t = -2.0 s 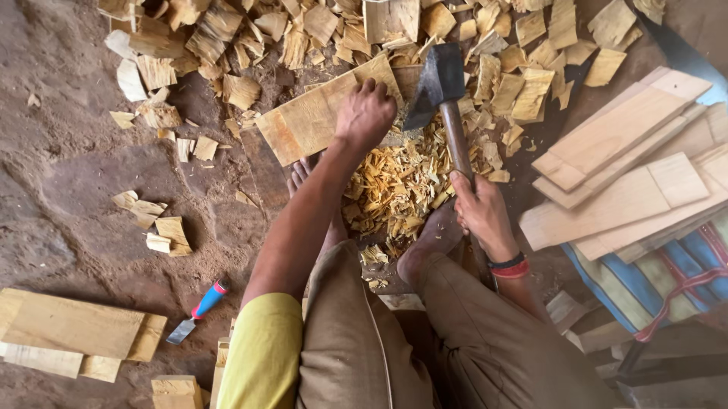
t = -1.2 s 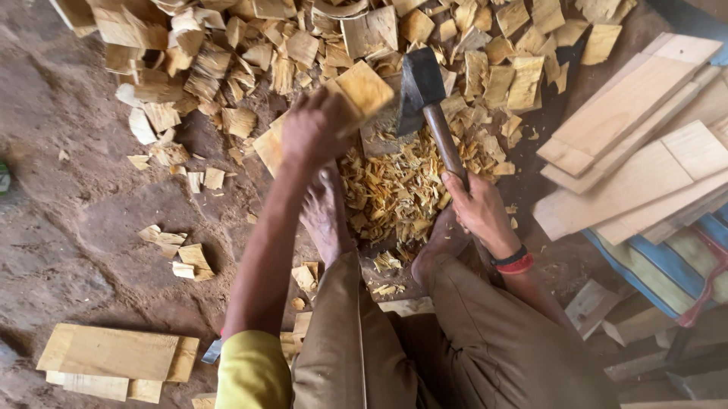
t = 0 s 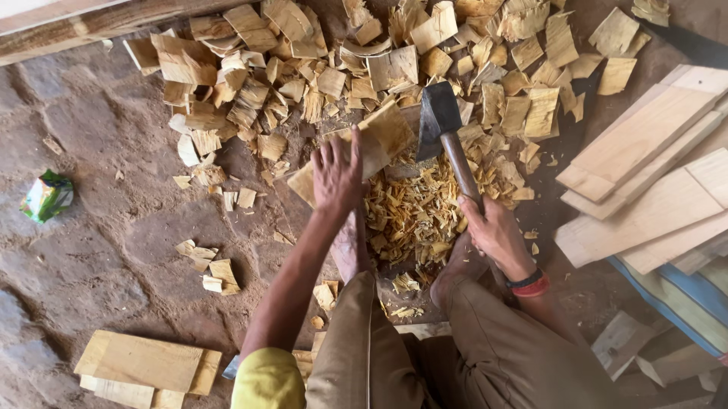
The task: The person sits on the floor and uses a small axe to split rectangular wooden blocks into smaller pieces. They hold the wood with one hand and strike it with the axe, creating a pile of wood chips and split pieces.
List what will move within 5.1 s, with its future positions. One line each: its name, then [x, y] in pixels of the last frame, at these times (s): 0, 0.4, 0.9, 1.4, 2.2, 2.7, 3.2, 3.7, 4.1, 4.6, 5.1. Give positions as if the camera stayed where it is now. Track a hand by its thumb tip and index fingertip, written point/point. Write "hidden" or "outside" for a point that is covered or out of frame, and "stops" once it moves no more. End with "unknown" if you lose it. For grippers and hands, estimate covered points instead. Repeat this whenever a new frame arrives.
small axe with dark head and wooden handle: [456, 157] [459, 157] [453, 158] [464, 154] [475, 119] [478, 93] [458, 96] [448, 103] [424, 120] [424, 117] [480, 82]
rectangular wooden board with stepped end: [353, 153] [362, 172] [350, 153] [366, 167] [361, 155] stops
left hand: [364, 189]/[353, 126] [361, 175]/[362, 158] [353, 176]/[347, 138] [364, 173]/[362, 149] [358, 174]/[354, 142] [363, 174]/[352, 138] [361, 176]/[353, 142] [359, 178]/[352, 145] [360, 176]/[349, 140] [363, 181]/[349, 144] [357, 179]/[348, 145]
right hand: [462, 201]/[462, 213] [462, 200]/[462, 213] [460, 204]/[462, 216] [471, 200]/[475, 216] [479, 179]/[476, 194] [482, 157]/[482, 169] [470, 158]/[469, 176] [460, 158]/[460, 178] [440, 163]/[443, 183] [446, 158]/[450, 175] [474, 135]/[474, 156]

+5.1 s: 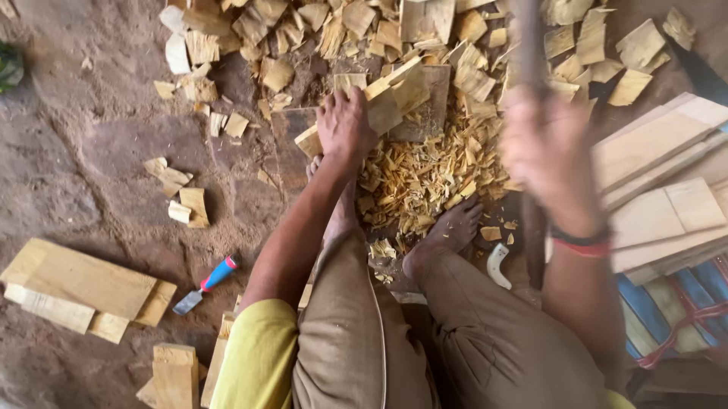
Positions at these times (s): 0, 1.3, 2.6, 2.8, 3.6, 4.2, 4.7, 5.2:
small axe with dark head and wooden handle: [529, 45] [461, 68] [429, 118] [448, 127] [441, 135] [437, 146] [441, 146] [447, 131]
rectangular wooden board with stepped end: [363, 110] [359, 109] [354, 114] [351, 108] [336, 77] [338, 85] [348, 121] [352, 111]
left hand: [355, 133]/[353, 95] [351, 135]/[348, 93] [358, 138]/[346, 92] [356, 138]/[345, 77] [332, 123]/[317, 35] [349, 128]/[327, 53] [342, 130]/[349, 102] [355, 127]/[351, 103]
right hand: [506, 102]/[498, 124] [467, 119]/[467, 146] [439, 152]/[442, 170] [453, 174]/[453, 188] [438, 179]/[436, 192] [433, 187]/[430, 199] [435, 185]/[433, 193] [444, 178]/[440, 188]

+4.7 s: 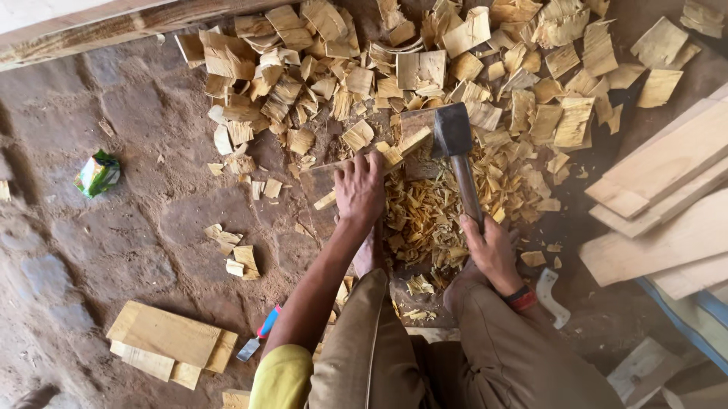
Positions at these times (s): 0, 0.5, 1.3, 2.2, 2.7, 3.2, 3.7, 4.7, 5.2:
small axe with dark head and wooden handle: [465, 180] [467, 166] [489, 112] [466, 120] [452, 129] [443, 134] [471, 100] [498, 99] [460, 108]
rectangular wooden board with stepped end: [373, 169] [376, 160] [389, 151] [388, 155] [386, 157] stops
left hand: [369, 179]/[371, 153] [380, 174]/[374, 153] [382, 170]/[384, 140] [378, 166]/[382, 139] [375, 172]/[379, 143] [370, 167]/[374, 144] stops
right hand: [464, 219]/[466, 226] [470, 212]/[469, 221] [495, 169]/[491, 182] [476, 171]/[472, 184] [465, 173]/[465, 187] [460, 171]/[465, 188] [476, 148]/[481, 170] [502, 155]/[499, 172] [479, 165]/[478, 174]

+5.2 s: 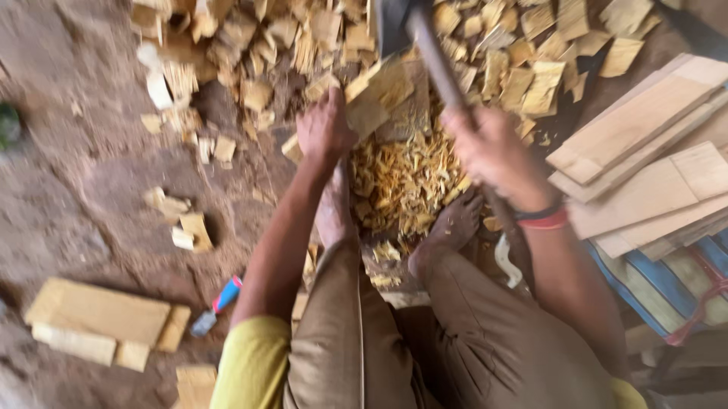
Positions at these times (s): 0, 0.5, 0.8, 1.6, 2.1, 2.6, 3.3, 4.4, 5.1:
small axe with dark head and wooden handle: [436, 59] [431, 101] [479, 61] [427, 134] [423, 133] [425, 130] [429, 131] [446, 46] [418, 92]
rectangular wooden board with stepped end: [347, 111] [343, 118] [349, 110] [332, 88] [290, 115] [313, 97] [332, 121] stops
left hand: [334, 131]/[336, 100] [331, 125]/[335, 97] [331, 128]/[335, 102] [356, 129]/[319, 63] [295, 151]/[275, 84] [326, 134]/[307, 64] [334, 137]/[333, 107] [350, 128]/[340, 84] [349, 126]/[337, 86]
right hand: [453, 123]/[450, 134] [441, 140]/[443, 154] [466, 105]/[469, 128] [433, 175]/[437, 193] [426, 173]/[427, 187] [428, 173]/[432, 188] [432, 174]/[435, 187] [455, 120]/[454, 134] [433, 130]/[438, 148]

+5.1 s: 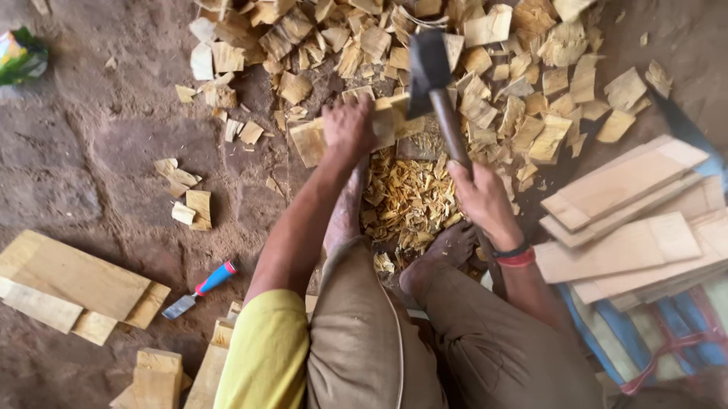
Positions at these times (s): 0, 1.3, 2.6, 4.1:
small axe with dark head and wooden handle: [448, 120] [448, 144] [463, 133] [457, 137]
left hand: [369, 140]/[366, 101] [375, 136]/[376, 95] [371, 145]/[376, 121] [347, 150]/[351, 130]
right hand: [456, 156]/[456, 174] [456, 179]/[459, 197] [461, 174]/[461, 193] [457, 179]/[455, 195]

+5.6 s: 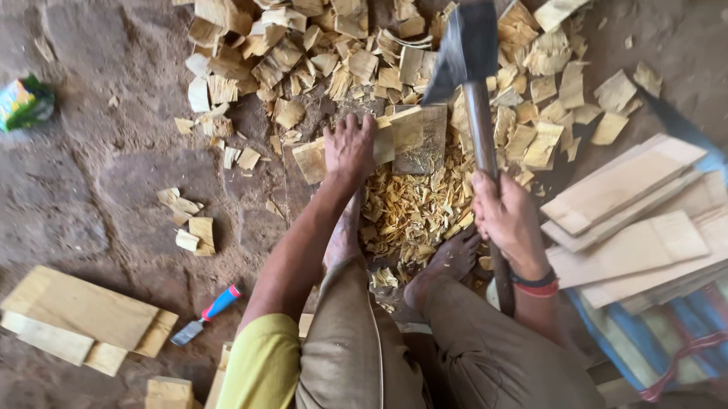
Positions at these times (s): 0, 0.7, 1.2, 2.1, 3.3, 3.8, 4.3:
small axe with dark head and wooden handle: [480, 125] [453, 114] [475, 93] [457, 127] [452, 148] [430, 142] [443, 117]
left hand: [358, 158]/[365, 117] [361, 161]/[363, 124] [363, 159]/[364, 122] [378, 164]/[364, 114] [361, 161]/[365, 122] [367, 157]/[364, 116] [362, 160]/[362, 123]
right hand: [476, 182]/[471, 193] [458, 171]/[456, 188] [472, 163]/[468, 176] [460, 174]/[459, 189] [454, 188]/[454, 202] [436, 180]/[438, 199] [450, 162]/[451, 184]

